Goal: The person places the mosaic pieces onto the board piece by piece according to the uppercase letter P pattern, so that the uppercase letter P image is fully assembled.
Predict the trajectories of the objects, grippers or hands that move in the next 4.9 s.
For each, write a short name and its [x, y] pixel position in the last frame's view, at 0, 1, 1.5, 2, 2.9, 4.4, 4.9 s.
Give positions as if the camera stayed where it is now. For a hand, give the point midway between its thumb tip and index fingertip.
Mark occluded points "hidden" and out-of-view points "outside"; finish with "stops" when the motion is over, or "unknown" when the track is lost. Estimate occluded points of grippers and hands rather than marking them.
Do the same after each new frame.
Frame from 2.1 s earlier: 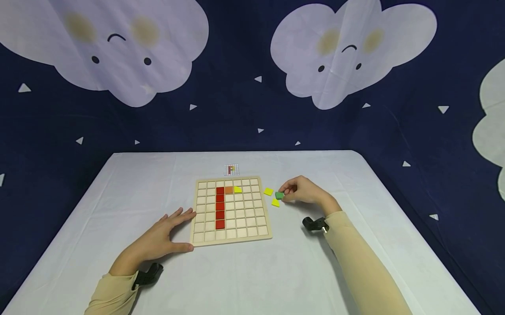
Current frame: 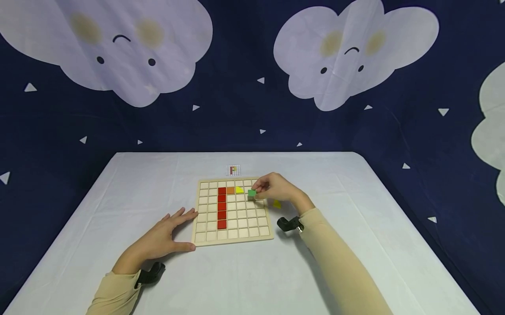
green square tile: [252, 193] [235, 203] [233, 205] stops
right hand: [255, 196] [238, 205] [236, 207] [235, 208] [235, 208] [278, 205] [281, 207]

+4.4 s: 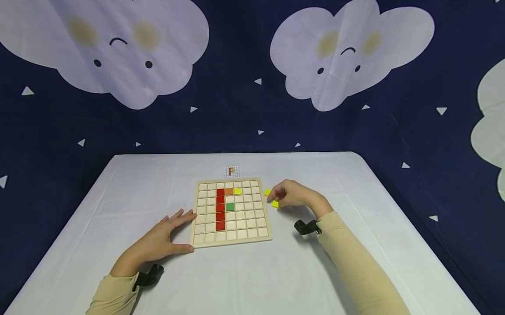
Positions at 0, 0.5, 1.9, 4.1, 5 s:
yellow quarter-circle tile: [275, 205] [277, 205] [275, 207] [244, 203] [241, 205]
right hand: [276, 205] [279, 207] [277, 210] [244, 206] [241, 209]

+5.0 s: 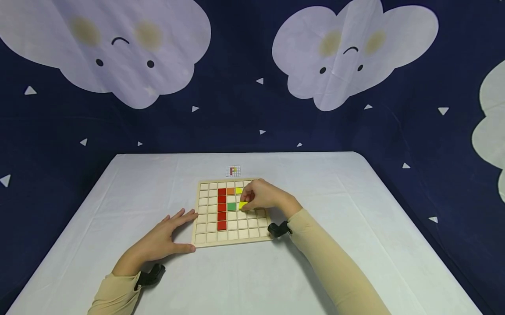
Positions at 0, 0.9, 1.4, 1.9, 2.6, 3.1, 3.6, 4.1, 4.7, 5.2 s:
yellow square tile: [270, 193] [270, 193] [270, 193] [270, 193] [270, 193] [270, 192] [263, 190] [250, 191] [244, 196] [243, 196]
right hand: [243, 208] [241, 208] [244, 202] [266, 191] [272, 194] [272, 194] [267, 192] [254, 194] [247, 198] [245, 198]

